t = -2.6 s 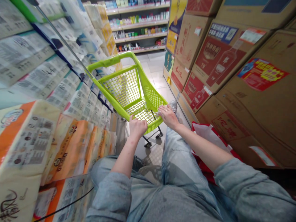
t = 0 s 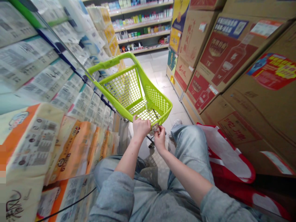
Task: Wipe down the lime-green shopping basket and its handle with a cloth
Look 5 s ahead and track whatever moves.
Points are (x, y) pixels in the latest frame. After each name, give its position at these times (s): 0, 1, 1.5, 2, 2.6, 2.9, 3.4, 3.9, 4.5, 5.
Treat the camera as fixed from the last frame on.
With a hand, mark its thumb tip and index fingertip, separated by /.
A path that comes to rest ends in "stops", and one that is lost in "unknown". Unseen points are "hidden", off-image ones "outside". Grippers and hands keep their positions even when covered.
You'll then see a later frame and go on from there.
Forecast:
small grey cloth: (156, 129) (167, 120) (165, 123) (166, 119) (166, 119) (166, 119) (163, 126) (159, 130) (164, 124) (159, 128)
right hand: (156, 132)/(157, 127) (166, 124)/(169, 120) (166, 126)/(166, 120) (168, 121)/(166, 115) (168, 121)/(166, 115) (167, 122)/(167, 117) (165, 127)/(163, 123) (162, 132)/(159, 128) (163, 127)/(163, 124) (159, 131)/(158, 127)

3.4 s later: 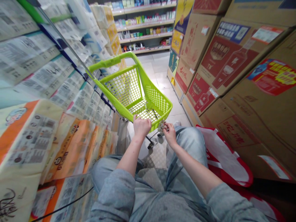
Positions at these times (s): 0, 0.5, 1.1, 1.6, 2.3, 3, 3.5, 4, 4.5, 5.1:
small grey cloth: (163, 126) (159, 131) (164, 125) (159, 128) (155, 132) (163, 112) (157, 114) (152, 120) (159, 115) (161, 114)
left hand: (149, 119)/(148, 125) (149, 120)/(148, 125) (149, 120)/(149, 125) (150, 120)/(149, 125) (149, 120)/(148, 125) (150, 119)/(149, 125) (148, 120)/(147, 125) (148, 120)/(147, 125) (150, 121)/(149, 119) (145, 113)/(143, 117)
right hand: (165, 128)/(163, 124) (162, 133)/(159, 128) (163, 128)/(163, 125) (159, 132)/(158, 128) (152, 134)/(153, 131) (165, 114)/(162, 110) (158, 116)/(157, 116) (154, 120)/(153, 121) (161, 114)/(159, 117) (164, 113)/(162, 116)

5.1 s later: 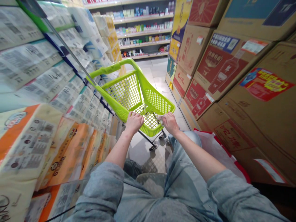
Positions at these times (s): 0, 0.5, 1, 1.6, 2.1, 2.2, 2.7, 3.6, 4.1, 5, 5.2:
small grey cloth: (160, 118) (155, 127) (167, 114) (166, 123) (167, 128) (170, 123) (173, 120) (162, 133) (167, 131) (158, 121) (159, 121)
left hand: (144, 117)/(142, 121) (148, 119)/(146, 122) (149, 119)/(147, 122) (151, 118)/(149, 121) (151, 118)/(151, 121) (151, 118)/(150, 121) (152, 117)/(151, 120) (155, 117)/(153, 120) (155, 118)/(153, 120) (155, 118)/(153, 121) (156, 119)/(153, 121)
right hand: (162, 117)/(161, 120) (156, 128)/(155, 128) (170, 113)/(169, 113) (169, 127)/(168, 123) (168, 129)/(167, 129) (171, 125)/(170, 124) (173, 123)/(172, 123) (163, 133)/(165, 135) (167, 134)/(168, 134) (158, 119)/(159, 124) (159, 119)/(160, 124)

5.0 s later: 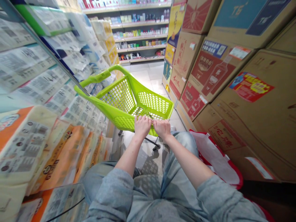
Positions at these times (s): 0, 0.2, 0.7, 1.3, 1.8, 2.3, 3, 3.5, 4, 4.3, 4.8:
lime-green shopping cart: (129, 104) (129, 104) (126, 105) (120, 111) (117, 114) (118, 112) stops
small grey cloth: (154, 123) (155, 123) (159, 119) (159, 119) (156, 117) (159, 118) (161, 117) (151, 118) (153, 115) (143, 117) (155, 114)
left hand: (151, 119)/(149, 122) (152, 121)/(149, 123) (146, 120)/(139, 121) (146, 123)/(138, 125) (146, 123)/(139, 127) (146, 123)/(139, 126) (148, 121)/(140, 123) (147, 123)/(142, 120) (136, 122)/(129, 125) stops
right hand: (154, 121)/(155, 125) (154, 121)/(156, 126) (161, 117)/(159, 121) (161, 121)/(158, 118) (158, 116)/(157, 119) (162, 124)/(160, 117) (164, 121)/(161, 113) (153, 121)/(151, 117) (157, 118)/(154, 113) (145, 120)/(144, 114) (159, 119)/(156, 112)

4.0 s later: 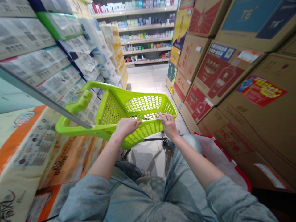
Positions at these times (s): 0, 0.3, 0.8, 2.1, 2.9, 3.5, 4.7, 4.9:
small grey cloth: (159, 117) (149, 118) (160, 116) (162, 114) (161, 113) (163, 120) stops
left hand: (142, 122)/(134, 126) (142, 122)/(135, 125) (142, 122)/(135, 125) (147, 119)/(140, 123) (149, 118)/(142, 122) stops
right hand: (162, 119)/(159, 115) (151, 121)/(149, 115) (165, 120)/(161, 113) (166, 118)/(162, 111) (166, 118)/(161, 110) (163, 122)/(162, 120) (163, 121)/(162, 118) (162, 122)/(161, 117)

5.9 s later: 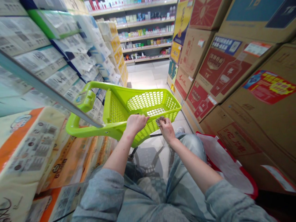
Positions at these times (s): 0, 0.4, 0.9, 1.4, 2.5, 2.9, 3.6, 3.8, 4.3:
small grey cloth: (160, 121) (164, 123) (162, 124) (160, 125) (154, 129) (156, 127) (158, 126) (156, 123) (159, 113)
right hand: (160, 125)/(157, 121) (164, 129)/(161, 124) (164, 127)/(161, 123) (160, 129)/(157, 125) (156, 133)/(153, 128) (155, 129)/(153, 125) (158, 129)/(156, 125) (155, 126)/(152, 122) (161, 117)/(157, 110)

